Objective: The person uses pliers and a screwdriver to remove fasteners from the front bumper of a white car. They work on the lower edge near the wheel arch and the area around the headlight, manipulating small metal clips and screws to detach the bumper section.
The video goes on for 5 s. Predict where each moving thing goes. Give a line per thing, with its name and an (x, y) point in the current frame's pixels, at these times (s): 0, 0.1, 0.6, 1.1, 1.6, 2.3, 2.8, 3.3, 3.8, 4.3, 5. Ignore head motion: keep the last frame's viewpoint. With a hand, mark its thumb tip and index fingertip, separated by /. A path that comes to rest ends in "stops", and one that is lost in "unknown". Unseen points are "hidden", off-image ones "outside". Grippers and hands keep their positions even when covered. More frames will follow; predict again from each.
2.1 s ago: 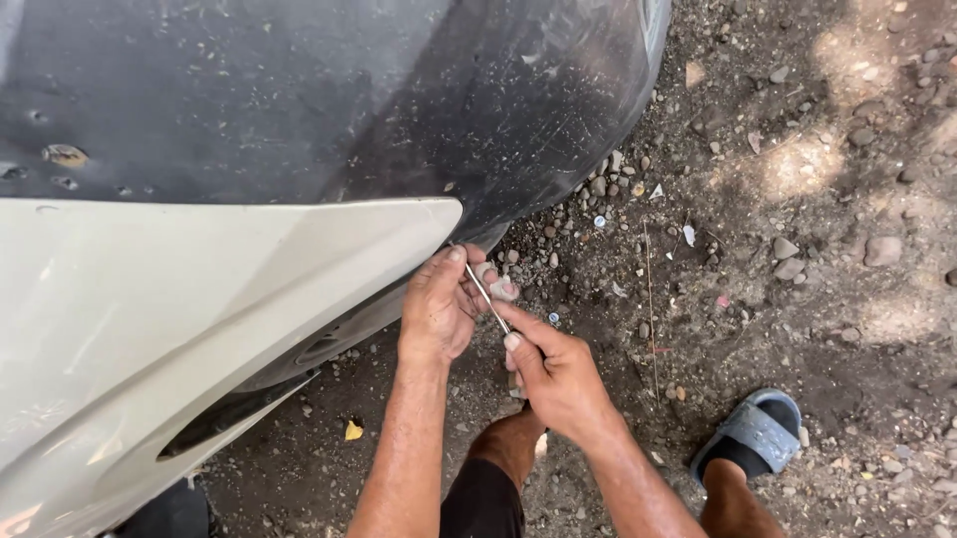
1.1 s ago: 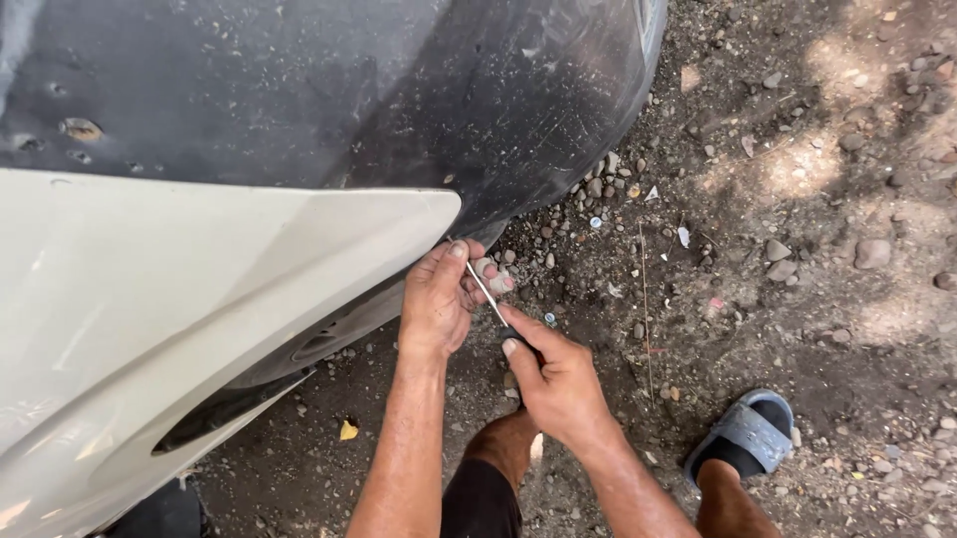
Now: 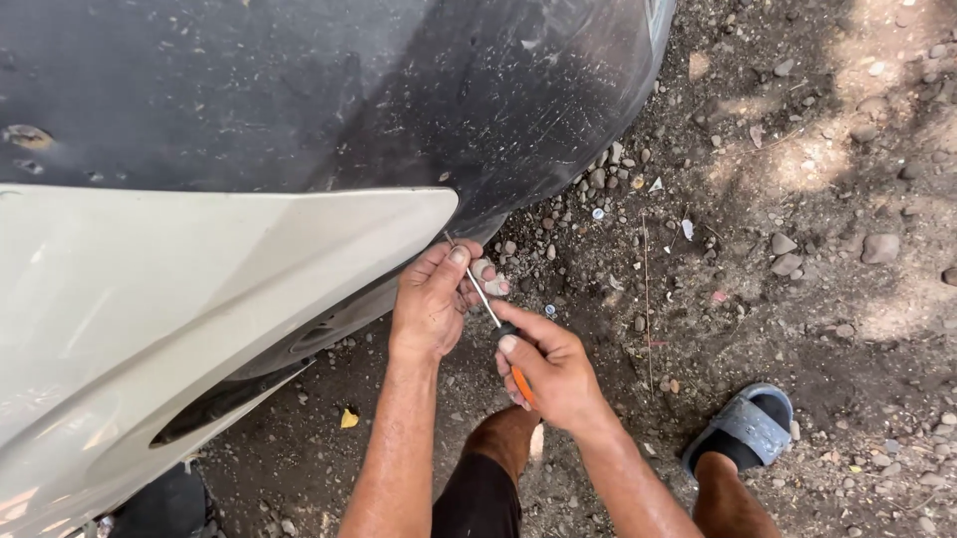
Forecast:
screwdriver with black and orange handle: (502, 329) (502, 329) (501, 327) (491, 331) (498, 324) (492, 318) (504, 310) (506, 312) (505, 315) (509, 311) (502, 317)
left hand: (459, 252)/(474, 250) (459, 253)/(474, 251) (456, 253)/(478, 261) (455, 270)/(472, 273) (460, 264)/(476, 269) (452, 255)/(466, 261) (465, 247)/(482, 256) (466, 244)/(479, 251) (468, 248)/(481, 257) (468, 244)/(478, 250) (472, 239)/(480, 245)
right hand: (506, 344)/(496, 307) (509, 339)/(494, 304) (500, 357)/(505, 307) (506, 343)/(487, 311) (505, 348)/(509, 300) (495, 347)/(505, 301) (515, 323)/(494, 305) (522, 325)/(505, 311) (515, 333)/(511, 300) (510, 337)/(516, 293) (503, 339)/(490, 303)

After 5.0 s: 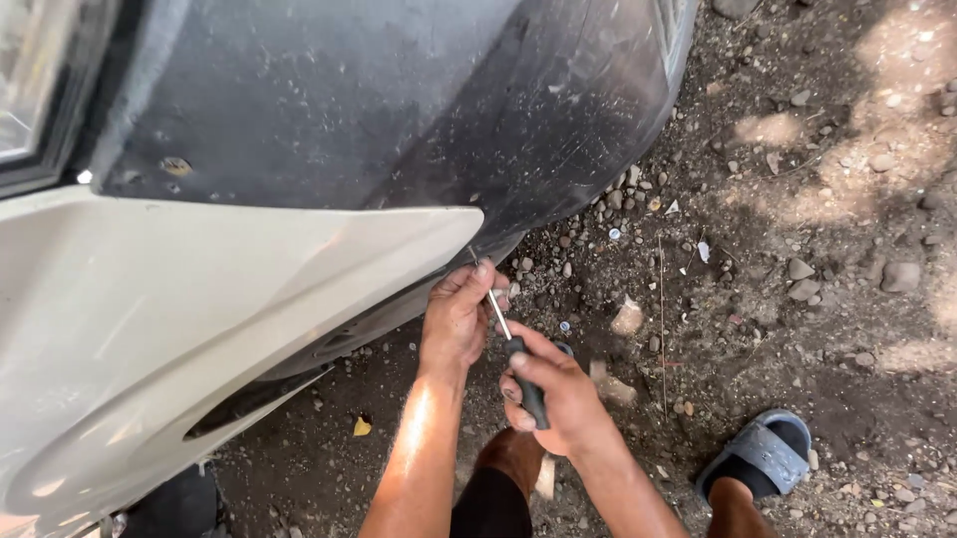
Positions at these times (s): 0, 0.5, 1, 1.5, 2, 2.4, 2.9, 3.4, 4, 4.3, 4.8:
screwdriver with black and orange handle: (513, 344) (518, 339) (516, 329) (515, 333) (516, 328) (513, 323) (504, 321) (502, 320) (504, 324) (508, 322) (504, 329)
left hand: (486, 268)/(493, 274) (483, 273)/(497, 278) (486, 279)/(498, 283) (485, 275)/(501, 284) (488, 264)/(500, 273) (482, 267)/(494, 275) (475, 257)/(486, 266) (469, 251)/(479, 264) (472, 259)/(485, 267) (476, 259)/(488, 268) (471, 266)/(479, 276)
right hand: (514, 365)/(501, 330) (513, 358)/(521, 321) (507, 373)/(526, 323) (526, 354)/(517, 328) (525, 353)/(498, 343) (514, 346)/(523, 313) (499, 359)/(520, 315) (518, 342)/(521, 318) (516, 350)/(510, 320) (520, 336)/(524, 306) (510, 344)/(519, 304)

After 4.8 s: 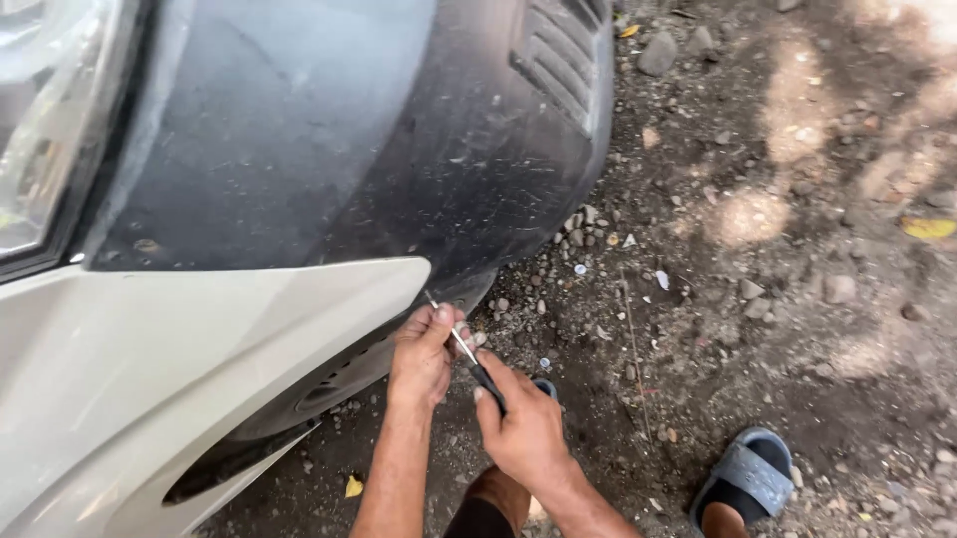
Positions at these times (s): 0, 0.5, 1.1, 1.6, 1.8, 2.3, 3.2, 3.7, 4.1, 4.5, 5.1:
screwdriver with black and orange handle: (477, 368) (479, 370) (481, 357) (478, 353) (480, 354) (480, 352) (464, 359) (470, 364) (473, 371) (468, 388) (471, 369)
left hand: (444, 307)/(453, 315) (445, 304)/(455, 318) (448, 313)/(463, 323) (448, 306)/(462, 319) (449, 311)/(465, 324) (446, 305)/(459, 318) (445, 297)/(455, 321) (450, 305)/(462, 327) (442, 312)/(457, 328) (439, 316)/(453, 336) (440, 301)/(452, 325)
right hand: (479, 384)/(483, 345) (486, 405)/(496, 356) (482, 392)/(497, 351) (483, 386)/(493, 354) (482, 373)/(497, 337) (480, 368)/(493, 338) (476, 359)/(463, 351) (474, 369)/(474, 352) (467, 386)/(479, 364) (488, 354)/(460, 371) (475, 372)/(474, 346)

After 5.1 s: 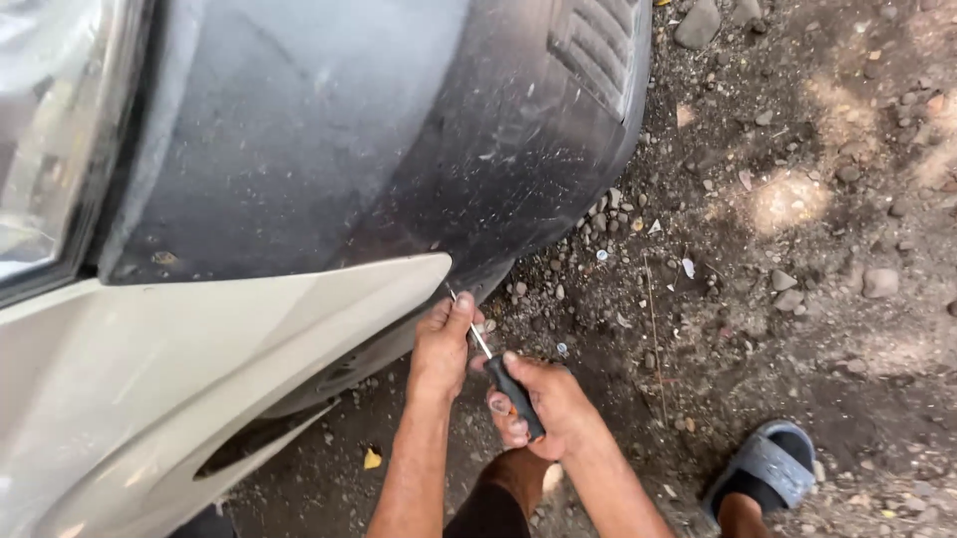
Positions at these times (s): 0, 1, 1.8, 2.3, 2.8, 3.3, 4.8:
left hand: (464, 295)/(476, 319) (464, 314)/(475, 322) (465, 307)/(476, 319) (466, 315)/(482, 326) (465, 318)/(476, 334) (465, 318)/(477, 332) (473, 306)/(484, 314)
right hand: (497, 367)/(497, 341) (499, 366)/(485, 357) (510, 363)/(483, 359) (505, 377)/(488, 369) (506, 370)/(491, 371) (499, 372)/(497, 358) (512, 369)/(502, 363)

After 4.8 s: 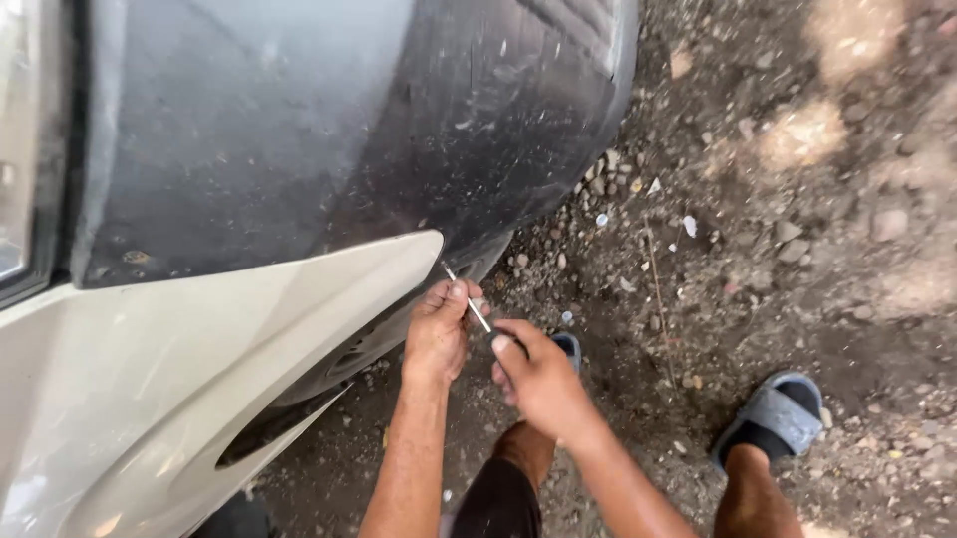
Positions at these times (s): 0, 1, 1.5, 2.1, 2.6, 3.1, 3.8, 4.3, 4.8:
screwdriver with black and orange handle: (492, 333) (498, 337) (503, 327) (505, 322) (508, 322) (507, 315) (513, 320) (512, 313) (512, 305)
left hand: (459, 283)/(471, 290) (467, 277)/(478, 286) (467, 271)/(482, 284) (479, 274)/(493, 284) (481, 271)/(494, 281) (475, 264)/(488, 274) (481, 260)/(495, 275) (484, 264)/(497, 268) (483, 262)/(495, 265)
right hand: (504, 345)/(493, 339) (511, 317)/(491, 325) (511, 325)/(503, 330) (517, 315)/(514, 323) (512, 317)/(518, 313) (507, 336)/(521, 309) (527, 312)/(526, 321) (522, 301)/(527, 293) (506, 315)/(525, 299)

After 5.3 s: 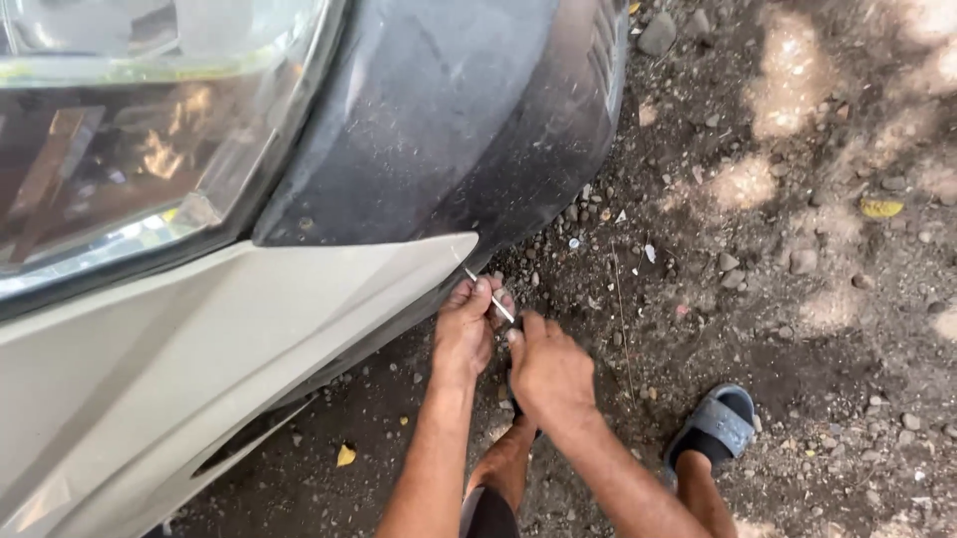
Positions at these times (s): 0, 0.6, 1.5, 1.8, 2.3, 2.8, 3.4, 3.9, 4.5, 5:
right hand: (514, 332)/(526, 324) (514, 335)/(527, 328) (521, 328)/(523, 339) (523, 323)/(520, 329) (527, 307)/(513, 341) (522, 322)/(527, 337) (520, 330)/(536, 312) (525, 318)/(511, 343) (526, 324)/(513, 358) (515, 327)/(530, 312)

